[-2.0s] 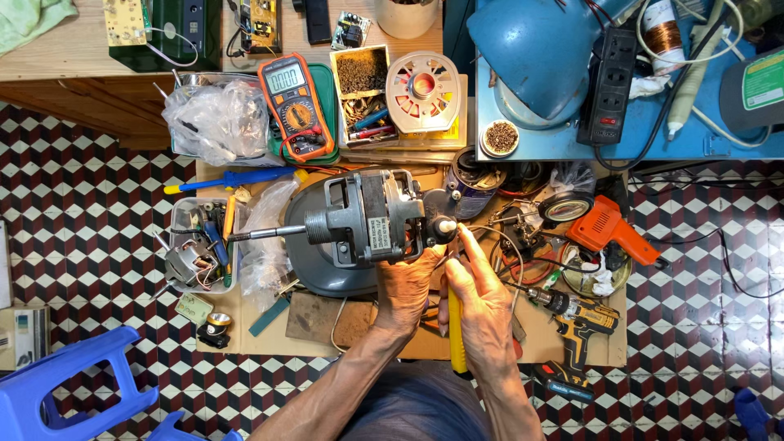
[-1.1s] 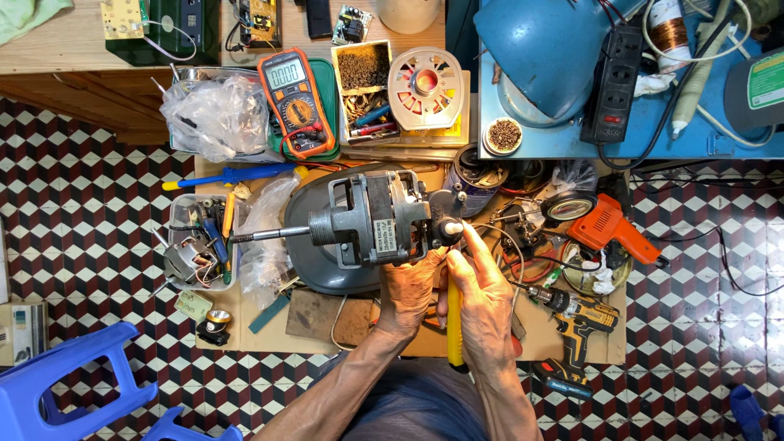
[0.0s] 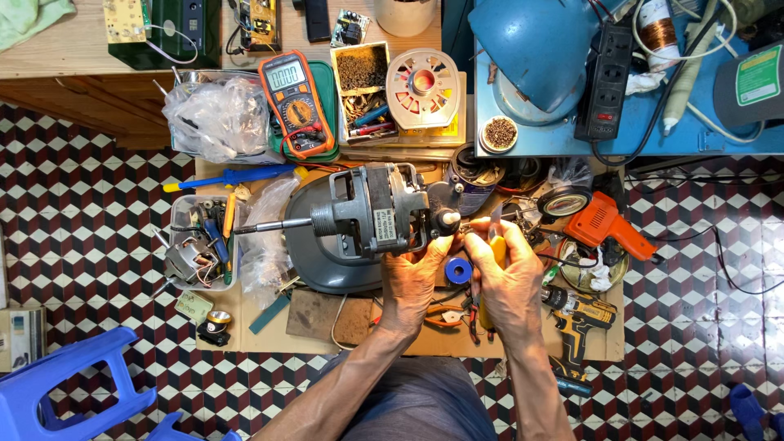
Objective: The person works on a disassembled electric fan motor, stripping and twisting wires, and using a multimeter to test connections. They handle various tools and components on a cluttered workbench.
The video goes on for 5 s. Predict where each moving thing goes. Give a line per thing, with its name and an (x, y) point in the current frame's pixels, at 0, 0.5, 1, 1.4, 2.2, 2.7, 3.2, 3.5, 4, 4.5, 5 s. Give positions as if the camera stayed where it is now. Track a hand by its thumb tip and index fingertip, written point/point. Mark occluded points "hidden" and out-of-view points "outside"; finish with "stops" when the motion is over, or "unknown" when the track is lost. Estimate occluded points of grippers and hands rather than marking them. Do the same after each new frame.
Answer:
yellow utility knife: (494, 263) (478, 297) (455, 305) (450, 304) (470, 328) (471, 328) (473, 329) (473, 330) (473, 331) (473, 325) (520, 319)
sleeved fan motor lead wires: (463, 227) (448, 239) stops
left hand: (447, 239)/(448, 223) (437, 237)/(443, 234) (441, 238)/(447, 240) (440, 239)/(440, 234) (437, 237)/(438, 231) (437, 239)/(435, 233) (434, 237)/(436, 235) (436, 237)/(434, 231) (434, 238)/(439, 237) (435, 235)/(436, 231) (441, 238)/(441, 247)
right hand: (471, 238)/(472, 230) (464, 234)/(456, 239) (466, 240)/(459, 231) (461, 236)/(452, 234) (448, 254)/(455, 232) (448, 254)/(453, 232) (449, 254)/(452, 229) (448, 253)/(452, 230) (449, 253)/(453, 230) (449, 249)/(450, 223) (510, 241)/(519, 222)

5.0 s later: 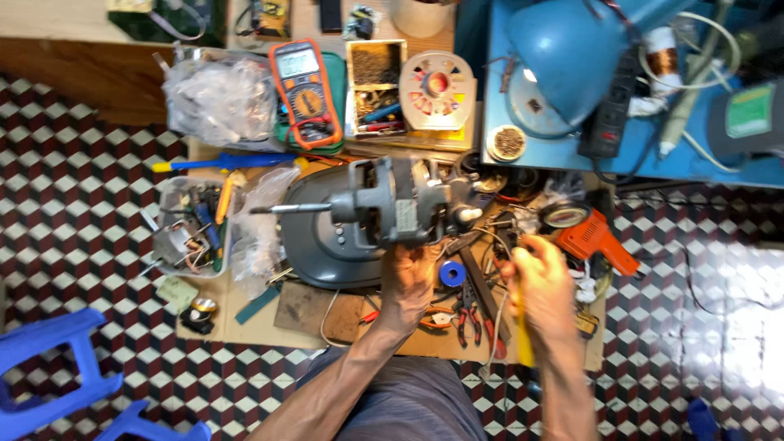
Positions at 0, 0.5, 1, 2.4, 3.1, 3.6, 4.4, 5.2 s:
yellow utility knife: (522, 325) (506, 268) (517, 308) (485, 275) (478, 268) (456, 227) (448, 212) (483, 299)
sleeved fan motor lead wires: (446, 243) (453, 245) (456, 238) (423, 219) (427, 216) (410, 225) stops
left hand: (443, 242)/(443, 250) (440, 245)/(444, 240) (439, 250)/(442, 247) (431, 289)/(429, 271) (429, 285)/(430, 274) (428, 319)/(401, 282) (412, 292)/(410, 274) (419, 285)/(420, 262)
right hand: (516, 248)/(523, 229) (468, 253)/(465, 246) (456, 266)/(448, 269) (438, 284)/(437, 276) (446, 266)/(443, 271) (431, 282)/(427, 270) (440, 282)/(443, 266) (479, 339)/(469, 327)

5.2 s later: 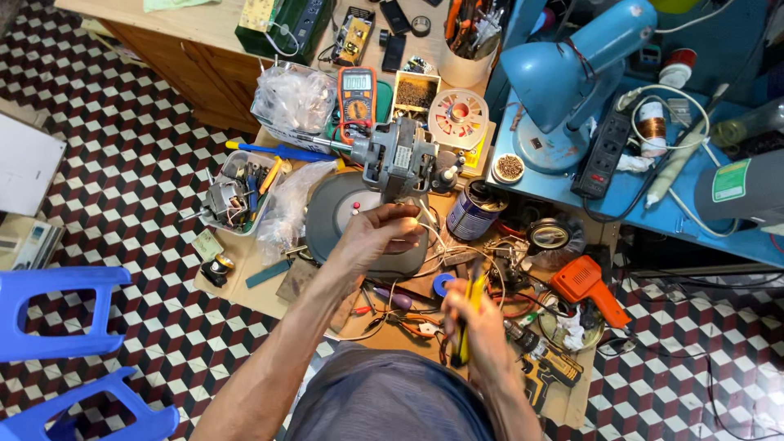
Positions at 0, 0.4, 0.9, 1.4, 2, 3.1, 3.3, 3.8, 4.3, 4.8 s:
yellow utility knife: (470, 309) (457, 223) (459, 220) (457, 198) (467, 213) (464, 307) stops
sleeved fan motor lead wires: (425, 214) (422, 209) (427, 204) (425, 200) (428, 203) (436, 199) (436, 203) (445, 176) stops
left hand: (411, 222)/(417, 214) (415, 216)/(418, 212) (422, 215)/(426, 213) (420, 210)/(415, 215) (415, 211)/(424, 212) (430, 203)/(427, 199) (427, 206)/(426, 204) (501, 320)/(507, 313) (505, 313)/(508, 310) (536, 298)/(522, 296)
right hand: (451, 295)/(446, 292) (426, 221)/(423, 216) (436, 217)/(431, 214) (435, 197)/(430, 209) (444, 210)/(440, 209) (524, 328)/(519, 327) (522, 316)/(519, 315) (603, 315)/(631, 296) (596, 305)/(616, 279) (591, 307)/(609, 282)

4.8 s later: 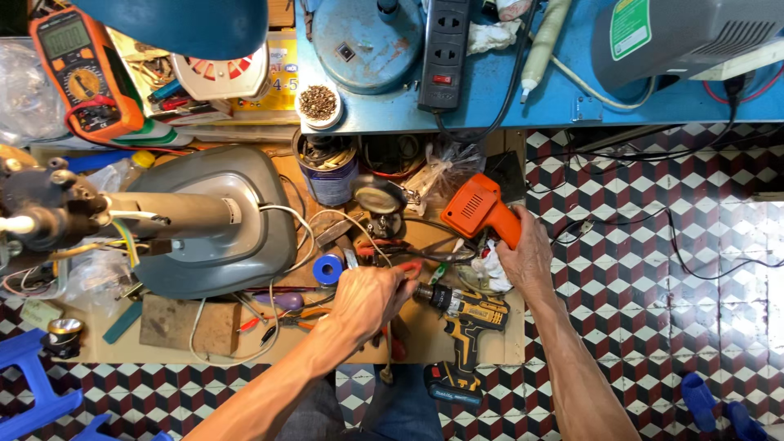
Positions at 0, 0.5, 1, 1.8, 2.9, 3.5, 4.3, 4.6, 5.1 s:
red-handled scissors: (398, 266) (369, 292) (326, 298) (318, 312) (289, 367) (205, 416) (215, 383) (207, 380) (164, 383)
sleeved fan motor lead wires: (125, 228) (125, 228) (125, 228) hidden hidden hidden (131, 263) (143, 276) (118, 289)
left hand: (412, 283)/(398, 283) (362, 330)/(362, 303) (283, 308)/(283, 339) (284, 343)/(282, 352) outside outside (161, 266)/(158, 241) (168, 275)/(159, 253) (155, 298)/(149, 273)
right hand: (502, 246)/(517, 208) (493, 260)/(511, 217) (428, 323)/(429, 315) (356, 329)/(363, 313) (308, 393)/(314, 348) (230, 399)/(249, 372) (200, 384)/(255, 361) (198, 369)/(249, 341) (186, 359)/(198, 357)

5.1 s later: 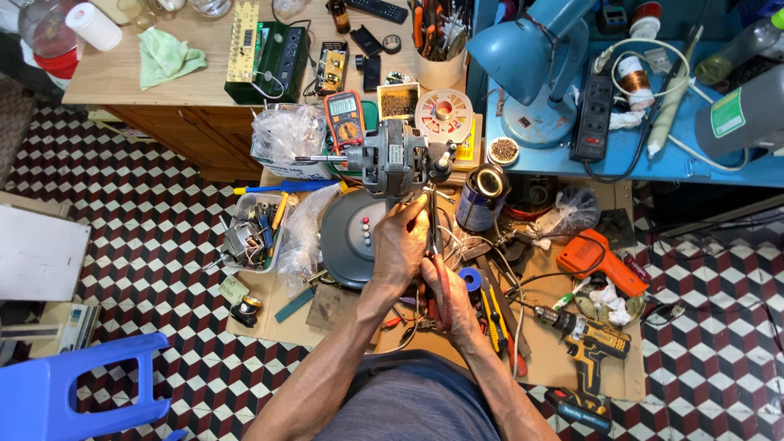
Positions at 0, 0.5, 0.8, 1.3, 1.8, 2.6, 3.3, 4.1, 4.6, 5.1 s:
red-handled scissors: (436, 257) (415, 260) (413, 261) (415, 264) (421, 269) (487, 309) (480, 305) stops
magnifying glass on a clamp stand: (490, 187) (490, 187) (490, 187) (490, 187) (490, 187) (490, 187) (494, 204) (756, 140) outside outside
sleeved fan motor lead wires: (426, 191) (406, 192) (401, 193) (402, 197) (411, 195) (459, 172) (462, 194) (458, 213) hidden hidden
left hand: (423, 214)/(424, 197) (387, 227)/(398, 199) (389, 219)/(396, 202) (386, 221)/(396, 206) (388, 224)/(399, 202) (443, 177)/(446, 178) (443, 188)/(455, 191) (447, 205)/(458, 214) (477, 243)/(482, 253) (525, 235)/(525, 245)
right hand: (427, 263)/(418, 276) (389, 262)/(381, 276) (381, 262)/(375, 276) (380, 263)/(376, 282) (395, 266)/(388, 277) (490, 307)/(509, 296) (493, 221)/(494, 233) (680, 135)/(652, 151) outside outside

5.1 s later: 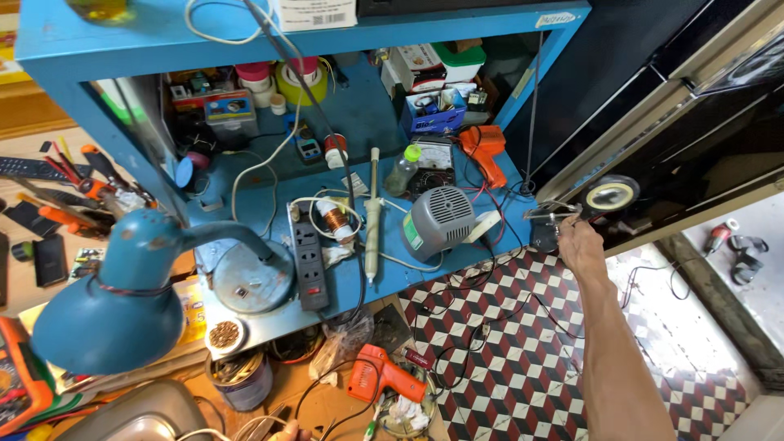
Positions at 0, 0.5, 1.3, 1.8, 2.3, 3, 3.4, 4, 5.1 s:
magnifying glass on a clamp stand: (586, 206) (546, 178) hidden hidden hidden hidden hidden hidden hidden
left hand: (309, 406)/(315, 412) (332, 407)/(337, 416) outside outside outside outside outside outside outside
right hand: (565, 221)/(566, 223) (538, 183)/(533, 187) (469, 279)/(462, 271) outside outside outside outside outside outside

